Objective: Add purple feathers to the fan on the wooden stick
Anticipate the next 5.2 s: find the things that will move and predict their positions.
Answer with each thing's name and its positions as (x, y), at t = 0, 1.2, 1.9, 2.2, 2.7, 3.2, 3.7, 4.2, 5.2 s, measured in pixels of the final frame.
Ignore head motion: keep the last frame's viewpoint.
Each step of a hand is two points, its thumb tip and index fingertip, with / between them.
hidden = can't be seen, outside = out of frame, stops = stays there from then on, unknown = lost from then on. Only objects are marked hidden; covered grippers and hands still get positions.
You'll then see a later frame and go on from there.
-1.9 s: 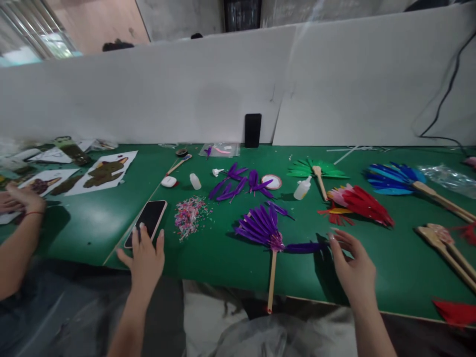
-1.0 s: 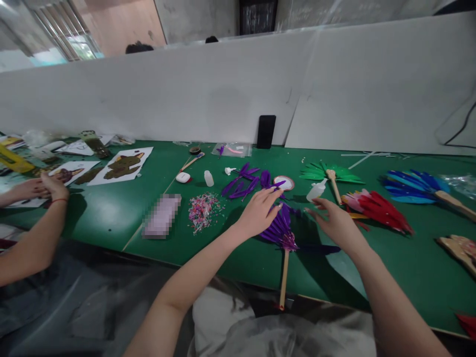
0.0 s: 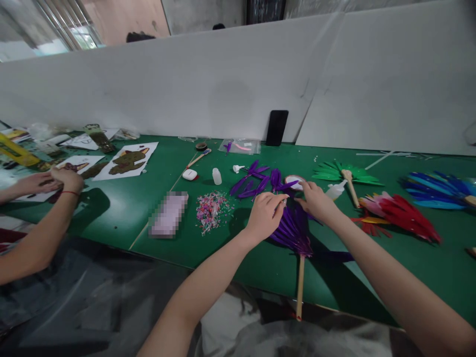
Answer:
small purple feather: hidden (293, 186) (315, 189) (272, 184) (272, 191) (276, 190) (298, 182) (298, 191) (292, 199)
left hand: (284, 203)/(290, 197) (183, 223)/(171, 212) (202, 221)/(199, 212) (281, 188)/(277, 195) (276, 185)/(274, 187) (276, 185)/(271, 197) (248, 172)/(252, 184) (264, 194)/(267, 190) (255, 194)/(250, 196)
right hand: (298, 198)/(298, 187) (305, 190)/(298, 186) (320, 211)/(315, 207) (283, 206)/(281, 203) (280, 205)/(283, 214) (285, 203)/(288, 211) (308, 193)/(308, 199) (316, 199)/(315, 196) (306, 202)/(303, 196)

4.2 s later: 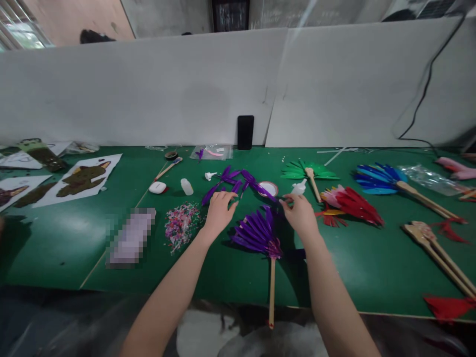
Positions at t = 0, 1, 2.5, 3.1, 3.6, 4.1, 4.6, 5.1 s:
small purple feather: (268, 194) (263, 203) hidden hidden hidden hidden hidden hidden
long purple feather: hidden (221, 194) (279, 211) (278, 212) (279, 213) (277, 216) (275, 217) (272, 217)
left hand: (235, 202)/(237, 198) (228, 202)/(223, 205) (249, 204)/(248, 205) (245, 204)/(248, 207) (246, 204)/(248, 207) (246, 203)/(250, 207) (247, 201)/(249, 208) (247, 199)/(248, 208)
right hand: (283, 201)/(283, 198) (275, 205)/(272, 200) (257, 202)/(257, 217) (255, 203)/(257, 218) (256, 203)/(257, 218) (258, 207)/(254, 213) stops

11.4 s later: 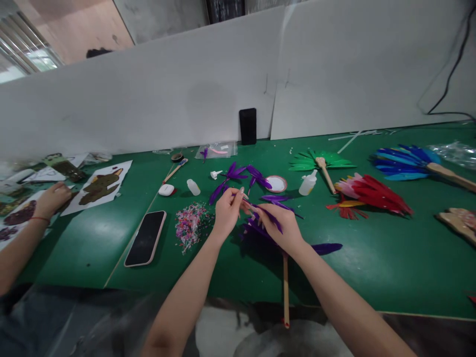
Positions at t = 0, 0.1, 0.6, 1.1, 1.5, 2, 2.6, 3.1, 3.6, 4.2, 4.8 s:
long purple feather: (271, 218) (273, 218) (278, 218) (275, 220) (271, 220) (277, 215) (279, 215) (277, 217) (278, 217) (280, 212) (280, 211)
left hand: (244, 190)/(244, 197) (239, 188)/(238, 196) (224, 194)/(222, 205) (210, 201)/(198, 214) (238, 198)/(236, 211) (248, 200)/(241, 207) (247, 196)/(246, 201) (245, 195)/(247, 202) stops
right hand: (259, 211)/(254, 212) (259, 211)/(254, 212) (259, 208)/(257, 214) (255, 211)/(253, 215) (256, 214)/(249, 211) (257, 206)/(255, 220) (259, 204)/(263, 221) (258, 207)/(260, 220) (258, 206)/(261, 222) (260, 202)/(265, 220) (259, 201)/(258, 215)

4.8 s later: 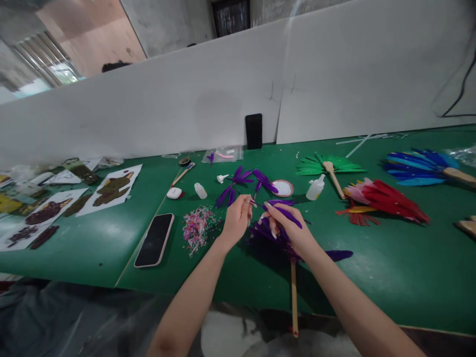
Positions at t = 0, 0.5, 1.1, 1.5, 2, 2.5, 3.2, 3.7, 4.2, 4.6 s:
long purple feather: (288, 215) (287, 215) (285, 218) (283, 220) (289, 218) (288, 216) (291, 214) (298, 206) (295, 216) (292, 225)
left hand: (250, 198)/(254, 206) (246, 198)/(252, 202) (244, 200)/(249, 201) (243, 200)/(247, 202) (235, 192)/(236, 205) (228, 200)/(226, 210) (250, 202)/(250, 201) (260, 207)/(258, 220) (259, 203)/(256, 213) (257, 202)/(257, 210)

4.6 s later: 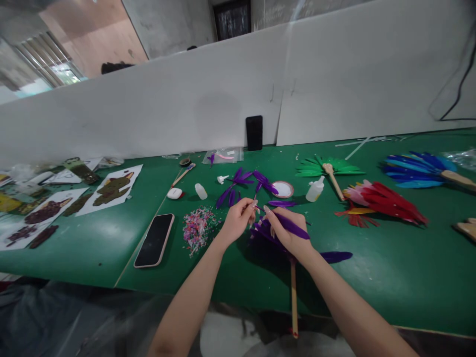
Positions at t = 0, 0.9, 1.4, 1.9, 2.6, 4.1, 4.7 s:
long purple feather: (292, 226) (294, 221) (287, 224) (301, 219) (294, 218) (305, 221) (430, 281)
left hand: (257, 202)/(257, 210) (257, 202)/(256, 210) (250, 201)/(252, 211) (225, 191)/(227, 203) (255, 199)/(256, 207) (266, 236)/(254, 231) (229, 228)/(223, 240)
right hand: (267, 212)/(268, 227) (267, 207)/(269, 224) (263, 210)/(266, 225) (273, 203)/(274, 220) (268, 204)/(269, 221) (273, 219)/(288, 236) (333, 259)/(353, 300)

